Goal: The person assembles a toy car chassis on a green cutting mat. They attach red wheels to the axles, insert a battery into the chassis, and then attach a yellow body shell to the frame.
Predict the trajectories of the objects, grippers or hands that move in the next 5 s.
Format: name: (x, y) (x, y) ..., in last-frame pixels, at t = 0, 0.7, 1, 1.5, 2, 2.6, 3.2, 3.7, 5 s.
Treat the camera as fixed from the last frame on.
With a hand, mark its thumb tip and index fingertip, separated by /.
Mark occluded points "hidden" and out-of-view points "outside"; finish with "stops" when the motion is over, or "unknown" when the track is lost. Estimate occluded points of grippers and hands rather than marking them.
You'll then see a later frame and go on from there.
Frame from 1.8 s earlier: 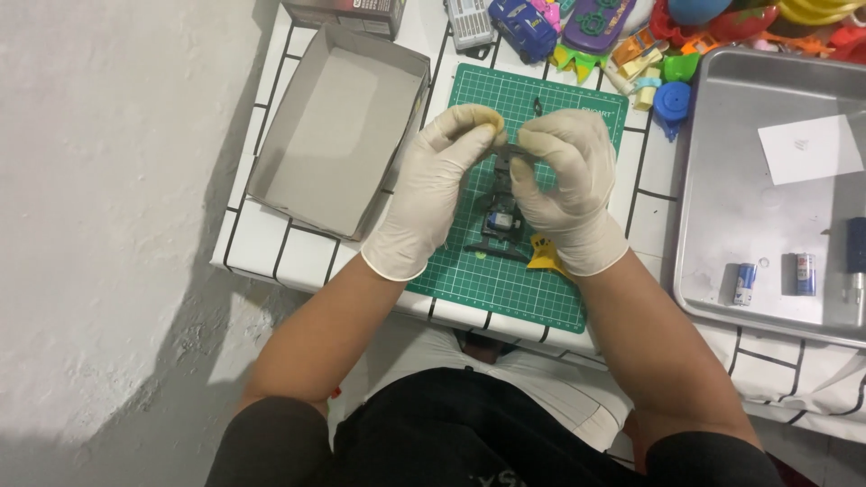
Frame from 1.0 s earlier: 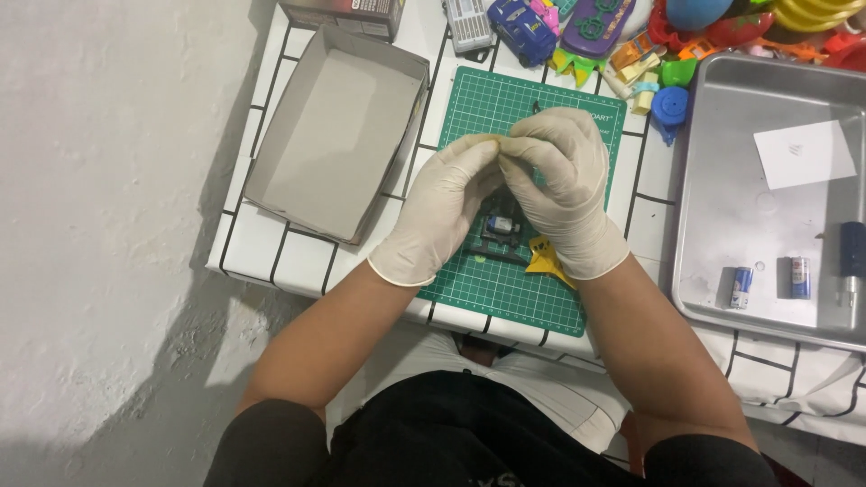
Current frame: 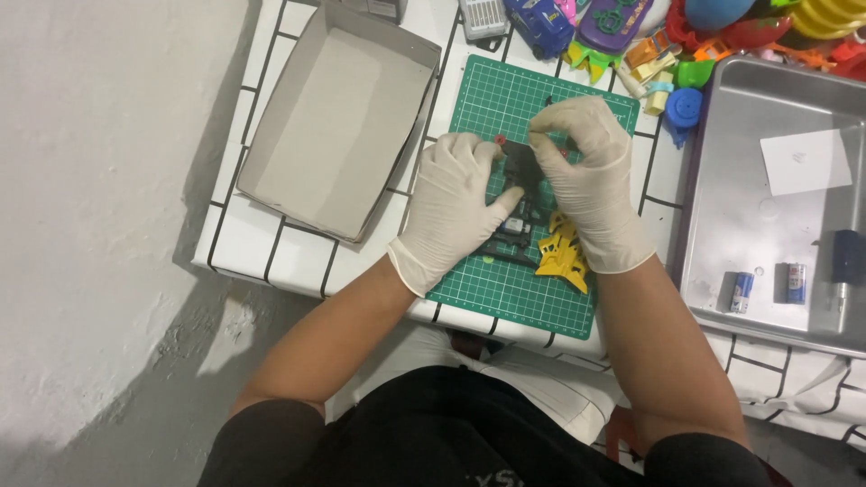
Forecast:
tiny metal screw: (529, 141) (499, 131) (500, 129) (502, 126) (511, 129) (502, 125) hidden hidden hidden
left hand: (517, 195)/(498, 161) (512, 247)/(520, 206) (510, 242)/(519, 208) (511, 241)/(520, 202) (513, 239)/(520, 206) (511, 236)/(528, 199) (512, 231)/(532, 191) (510, 221)/(532, 178) (508, 214)/(517, 191)
right hand: (536, 129)/(532, 127) (500, 135)/(495, 126) (499, 136)/(492, 128) (503, 130)/(498, 120) (516, 135)/(511, 123) (507, 134)/(503, 125) (506, 122)/(503, 121) (514, 117)/(508, 120) (514, 122)/(520, 127)

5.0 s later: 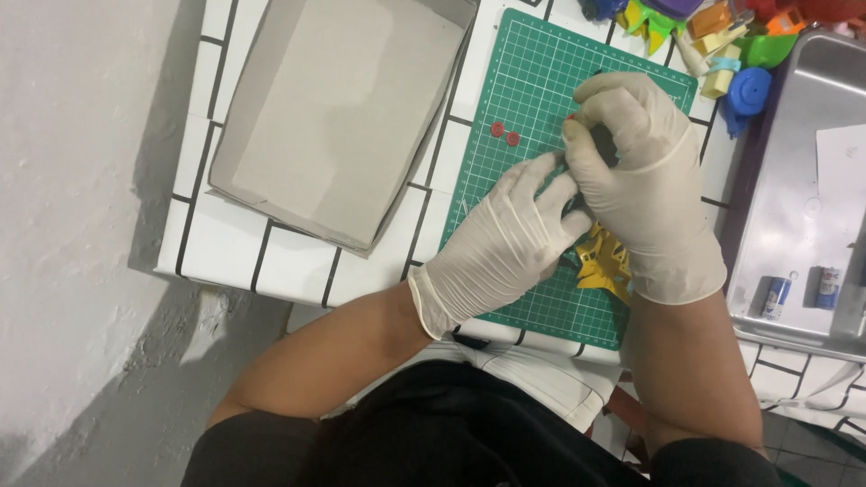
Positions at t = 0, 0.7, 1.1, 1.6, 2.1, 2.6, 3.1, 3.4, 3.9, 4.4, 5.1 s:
small red roller wheel: (497, 130) (497, 130) (497, 130) (497, 130) (497, 130) (497, 130) (532, 125) (558, 121) (609, 113) (610, 122) (577, 234)
left hand: (556, 229)/(575, 205) (551, 236)/(593, 193) (551, 234)/(593, 195) (545, 243)/(583, 205) (557, 248)/(576, 200) (562, 245)/(578, 199) (521, 142)/(513, 136) (516, 139)/(499, 129) (627, 128)/(627, 128) (607, 182)/(600, 97) (539, 240)/(577, 144)
right hand: (576, 117)/(587, 126) (579, 123)/(582, 114) (579, 113)/(579, 121) (573, 117)/(575, 123) (680, 88)/(696, 64) (716, 104)/(734, 70) (738, 101)/(756, 72) (731, 102)/(740, 77) (625, 144)/(665, 124) (627, 134)/(629, 122) (578, 244)/(582, 242)

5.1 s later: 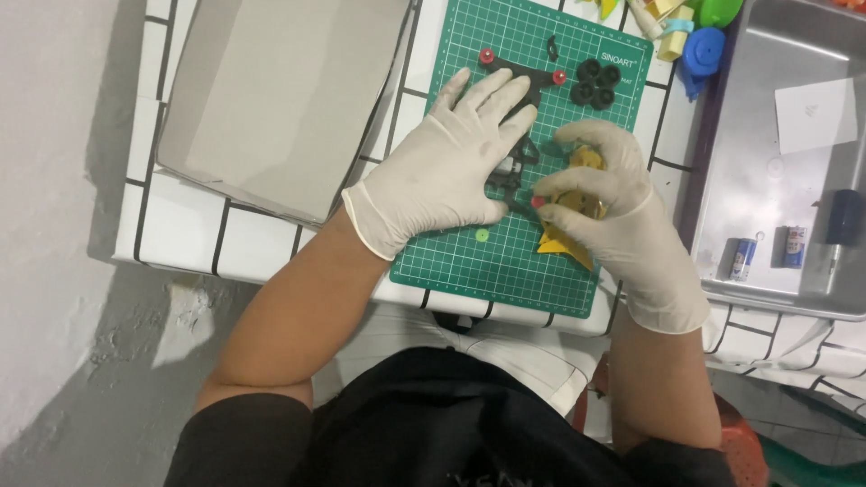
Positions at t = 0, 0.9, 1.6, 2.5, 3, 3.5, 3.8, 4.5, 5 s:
left hand: (502, 210)/(532, 111) (499, 207)/(537, 104) (503, 204)/(536, 106) (473, 146)/(464, 143) (445, 162)/(432, 166) (609, 177)/(616, 184) (604, 189)/(602, 181) (609, 182)/(613, 173) (593, 181)/(598, 187)
right hand: (536, 209)/(539, 206) (532, 211)/(532, 213) (532, 220)/(565, 227) (633, 147)/(644, 137) (639, 149)/(645, 138) (616, 174)/(631, 176) (585, 179)/(601, 177) (601, 164)/(610, 173) (601, 178)/(614, 175)

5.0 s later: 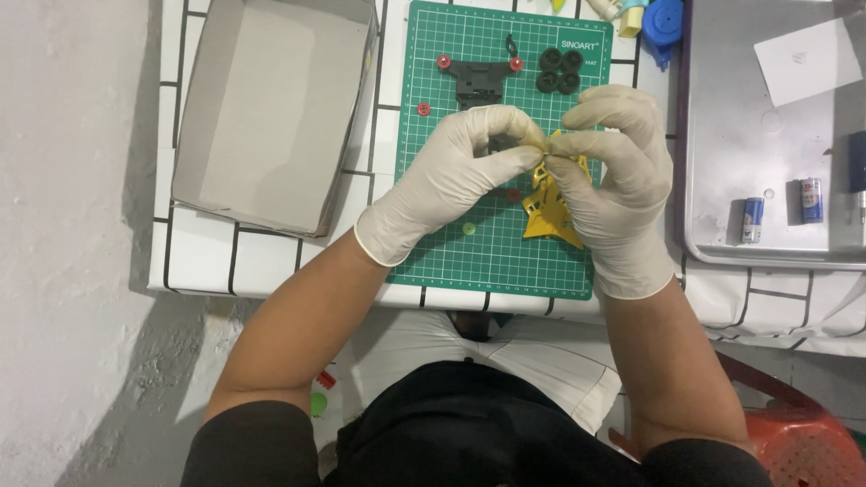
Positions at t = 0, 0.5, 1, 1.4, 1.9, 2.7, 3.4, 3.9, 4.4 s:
left hand: (542, 152)/(547, 157) (532, 155)/(535, 160) (514, 178)/(511, 137) (489, 213)/(500, 148) (480, 192)/(477, 159) stops
right hand: (547, 147)/(559, 143) (533, 147)/(543, 147) (535, 144)/(542, 150) (522, 162)/(526, 163) (505, 188)/(510, 192) (501, 189)/(507, 191) (500, 184)/(509, 191) (500, 183)/(515, 192) (505, 193)/(511, 186)

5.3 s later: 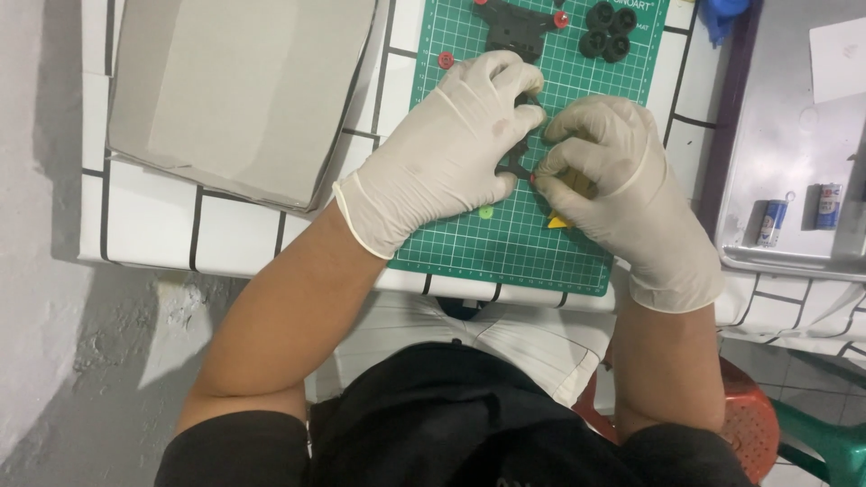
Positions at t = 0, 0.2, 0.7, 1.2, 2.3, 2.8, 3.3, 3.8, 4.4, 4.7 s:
small red roller wheel: (445, 60) (445, 60) (445, 60) hidden (559, 159) hidden hidden hidden (471, 179) (470, 181)
left hand: (509, 175)/(514, 136) (509, 176)/(517, 134) (520, 186)/(545, 130) (465, 43)/(479, 29) (570, 161)/(566, 106) (490, 172)/(493, 141) (425, 164)/(438, 167) (428, 175)/(442, 171) (413, 163)/(441, 135) (416, 164)/(442, 137)
right hand: (538, 172)/(552, 182) (541, 176)/(548, 177) (633, 106)/(631, 90) (654, 112)/(646, 98) (565, 181)/(586, 159) (552, 180)/(563, 156) (466, 193)/(460, 176) (464, 184)/(456, 171) (471, 193)/(476, 170) (472, 191)/(468, 172)

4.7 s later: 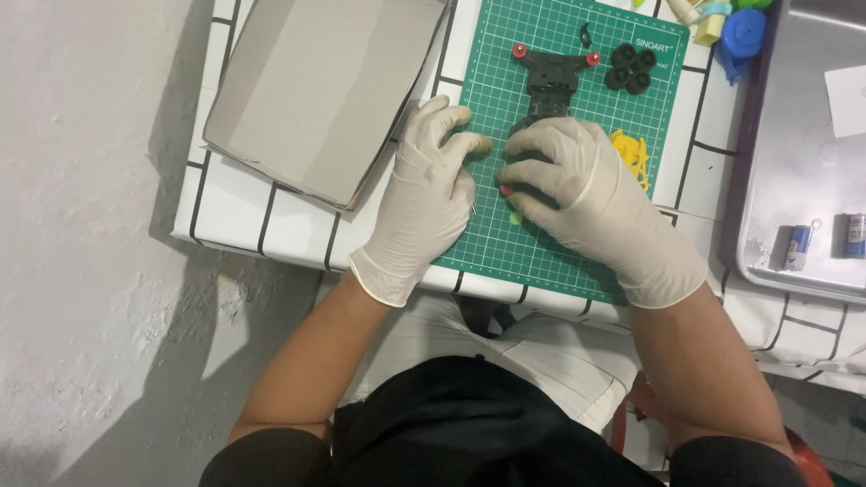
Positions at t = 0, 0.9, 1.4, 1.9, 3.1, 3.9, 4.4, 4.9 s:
left hand: (458, 171)/(482, 149) (447, 146)/(476, 140) (483, 159)/(489, 150) (489, 170)/(492, 155) (464, 174)/(473, 145) (465, 182)/(477, 154) (470, 168)/(484, 129) (465, 153)/(470, 139)
right hand: (506, 197)/(503, 179) (541, 212)/(535, 200) (496, 273)/(498, 259) (529, 256)/(535, 265) (534, 247)/(525, 240) (541, 244)/(530, 243) (543, 247)/(538, 243) (551, 255)/(543, 250)

